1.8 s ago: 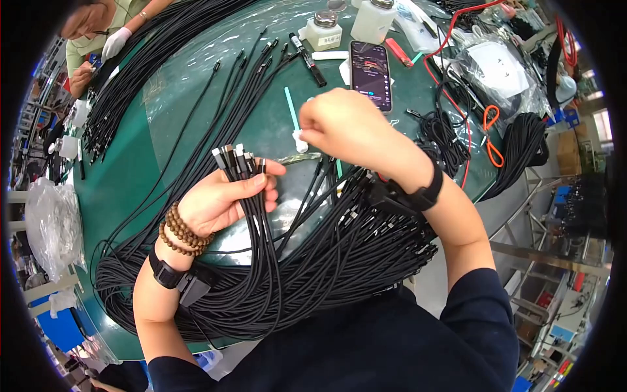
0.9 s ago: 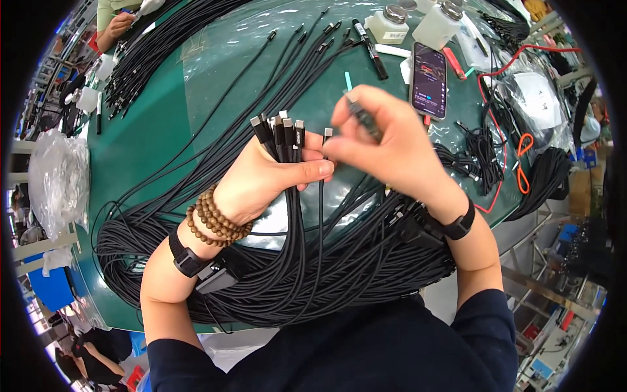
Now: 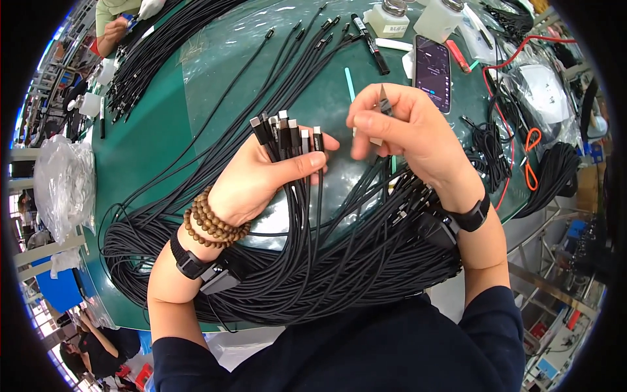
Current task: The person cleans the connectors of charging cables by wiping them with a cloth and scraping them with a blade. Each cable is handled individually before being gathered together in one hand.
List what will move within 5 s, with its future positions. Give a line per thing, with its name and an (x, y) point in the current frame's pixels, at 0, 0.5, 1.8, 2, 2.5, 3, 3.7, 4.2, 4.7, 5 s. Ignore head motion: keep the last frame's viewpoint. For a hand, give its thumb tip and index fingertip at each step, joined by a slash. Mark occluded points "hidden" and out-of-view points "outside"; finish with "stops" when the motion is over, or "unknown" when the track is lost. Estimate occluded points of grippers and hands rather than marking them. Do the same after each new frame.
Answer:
teal stick with white cloth tip: (352, 94) (352, 94) (379, 74) (365, 84) (381, 81) (379, 84) (378, 85) (373, 95) (364, 98) (341, 114)
small dark scraping blade: (386, 104) (367, 97) (381, 101) (369, 109) (386, 102) (385, 108) (385, 109) (380, 121) (369, 113) (379, 118)
left hand: (325, 156)/(326, 146) (336, 167)/(323, 159) (329, 157)/(336, 143) (329, 159)/(336, 146) (331, 159)/(333, 146) (338, 165)/(333, 158) (333, 159)/(339, 152) (341, 171)/(327, 164) (342, 172)/(336, 162) (332, 172)/(342, 157)
right hand: (350, 126)/(355, 124) (357, 103)/(356, 116) (355, 107)/(358, 107) (350, 109)/(354, 105) (361, 111)/(367, 107) (353, 113)/(357, 113) (359, 112)/(362, 113) (350, 119)/(353, 121) (362, 111)/(368, 113) (343, 140)/(345, 137)

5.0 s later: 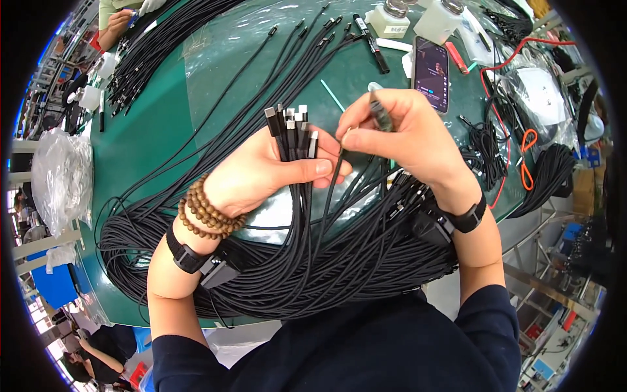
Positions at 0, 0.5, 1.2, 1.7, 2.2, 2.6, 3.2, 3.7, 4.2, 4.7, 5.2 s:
teal stick with white cloth tip: (341, 108) (341, 108) (341, 108) (341, 108) (341, 108) (337, 96) (359, 102) (371, 87) (375, 86) (373, 95) (359, 112)
small dark scraping blade: (380, 113) (366, 132) (377, 106) (377, 135) (382, 121) (360, 116) (364, 115) (373, 98) (378, 96) (377, 104) (377, 112)
left hand: (333, 164)/(343, 151) (334, 176)/(341, 154) (334, 171)/(339, 156) (323, 163)/(333, 151) (326, 164)/(331, 145) (333, 160)/(330, 146) (338, 161)/(330, 149) (336, 161)/(335, 150) (332, 159)/(340, 149) (332, 161)/(339, 152) (330, 153)/(339, 137)
right hand: (345, 133)/(346, 130) (340, 132)/(348, 138) (351, 110)/(353, 126) (351, 130)/(363, 133) (356, 124)/(367, 135) (351, 122)/(363, 122) (337, 110)/(354, 117) (342, 113)/(356, 116) (345, 105)/(354, 110) (349, 115)/(363, 120) (342, 133)/(351, 134)

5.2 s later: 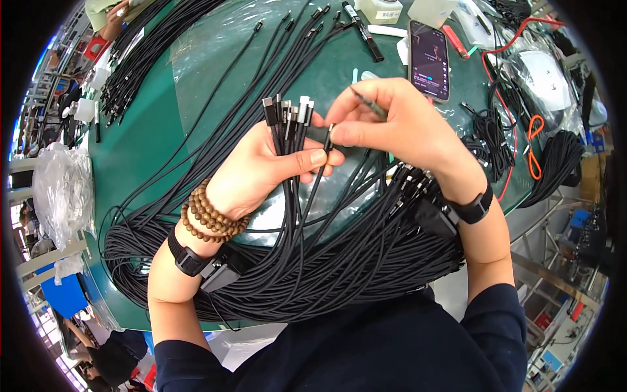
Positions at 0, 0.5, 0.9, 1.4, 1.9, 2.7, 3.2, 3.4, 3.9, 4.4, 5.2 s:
teal stick with white cloth tip: (355, 78) (355, 78) (355, 78) (355, 78) (345, 66) (354, 67) (354, 68) (356, 66) (345, 74) (343, 79) (342, 71)
small dark scraping blade: (370, 104) (367, 99) (371, 93) (357, 117) (360, 92) (363, 90) (370, 88) (371, 87) (361, 92) (357, 104) (359, 95)
left hand: (321, 151)/(332, 133) (324, 155)/(323, 143) (323, 149)/(322, 135) (321, 140)/(330, 132) (322, 144)/(330, 137) (326, 150)/(331, 140) (330, 152)/(326, 145) stops
right hand: (333, 129)/(343, 129) (328, 107)/(335, 115) (338, 91)/(345, 111) (353, 115)/(371, 109) (330, 94)/(336, 94) (329, 92)/(335, 92) (328, 111)/(336, 112) (332, 99)/(341, 102) (332, 105)/(341, 105) stops

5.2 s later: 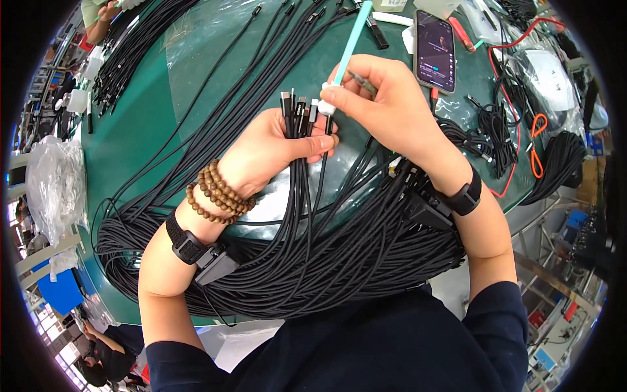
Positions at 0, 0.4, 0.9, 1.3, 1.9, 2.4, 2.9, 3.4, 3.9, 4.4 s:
teal stick with white cloth tip: (346, 58) (344, 77) (347, 68) (347, 68) (347, 68) (352, 60) (349, 66) (369, 54) (366, 55) (369, 62)
small dark scraping blade: (363, 83) (376, 84) (381, 80) (341, 91) (332, 103) (363, 80) (357, 82) (376, 75) (377, 71) (375, 76)
left hand: (331, 142)/(330, 138) (330, 138)/(329, 125) (326, 135)/(320, 124) (321, 130)/(312, 123) (321, 137)/(304, 124) (328, 136)/(327, 121) (327, 141)/(320, 130) (330, 141)/(325, 130) (328, 136)/(334, 122) (326, 137)/(331, 126)
right hand: (331, 91)/(340, 91) (340, 101)/(348, 102) (338, 97)/(350, 110) (347, 88)/(361, 99) (339, 98)/(353, 110) (348, 75)/(355, 80) (335, 88)/(341, 86) (345, 85)/(349, 82) (344, 76)/(347, 75) (346, 88)/(351, 87)

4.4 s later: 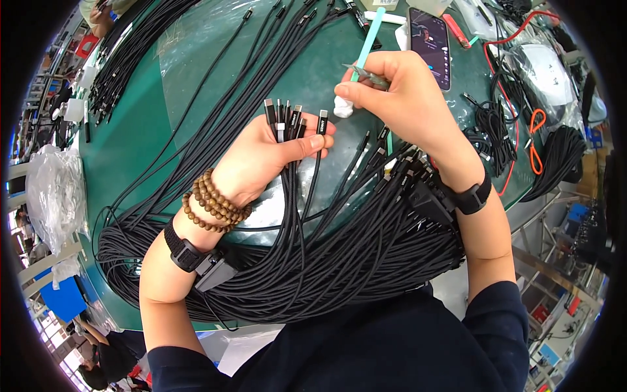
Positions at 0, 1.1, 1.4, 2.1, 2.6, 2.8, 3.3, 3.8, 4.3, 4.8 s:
teal stick with white cloth tip: (362, 62) (343, 71) (343, 71) outside outside outside (340, 60) (335, 62) (330, 64) (346, 60)
small dark scraping blade: (368, 76) (367, 92) (365, 85) hidden hidden hidden (369, 80) (364, 80) (358, 80) (371, 76)
left hand: (320, 140)/(325, 129) (314, 150)/(320, 137) (318, 149)/(322, 140) (320, 154)/(320, 137) (319, 151)/(323, 134) (313, 145)/(317, 133) (315, 145)/(318, 134) (315, 148)/(317, 135) stops
right hand: (339, 90)/(344, 88) (326, 114)/(337, 117) (330, 96)/(346, 101) outside outside outside/(363, 6) (324, 98)/(326, 94) unknown

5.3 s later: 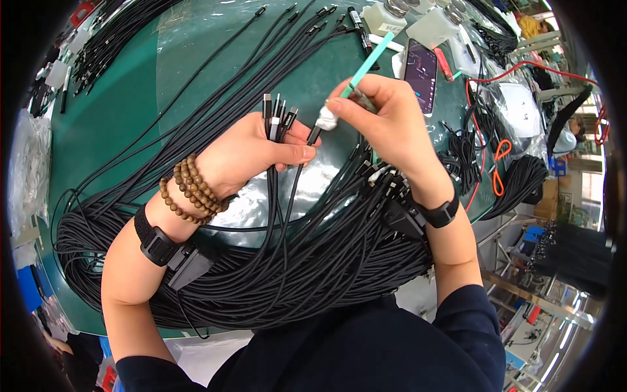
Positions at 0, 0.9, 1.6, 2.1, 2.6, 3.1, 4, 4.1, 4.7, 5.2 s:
teal stick with white cloth tip: (356, 79) (347, 91) (364, 86) (362, 77) (367, 81) (372, 78) (330, 103) stops
small dark scraping blade: (362, 98) (356, 110) (373, 101) (374, 91) (377, 99) (382, 95) (396, 100) (394, 97) (364, 104) (371, 100)
left hand: (313, 156)/(311, 146) (308, 149)/(318, 141) (309, 152)/(316, 144) (312, 151)/(316, 142) (320, 155)/(314, 144) (320, 158)/(306, 146) (306, 145)/(309, 129) (310, 145)/(310, 129) (322, 151)/(309, 140) (322, 145)/(319, 137)
right hand: (338, 104)/(339, 103) (332, 104)/(332, 103) (343, 107)/(343, 106) (343, 91)/(341, 93) (335, 100)/(335, 99) (343, 100)/(344, 99) (341, 120)/(343, 125) (342, 113)/(346, 119) (325, 109)/(327, 117) (340, 99)/(336, 112)

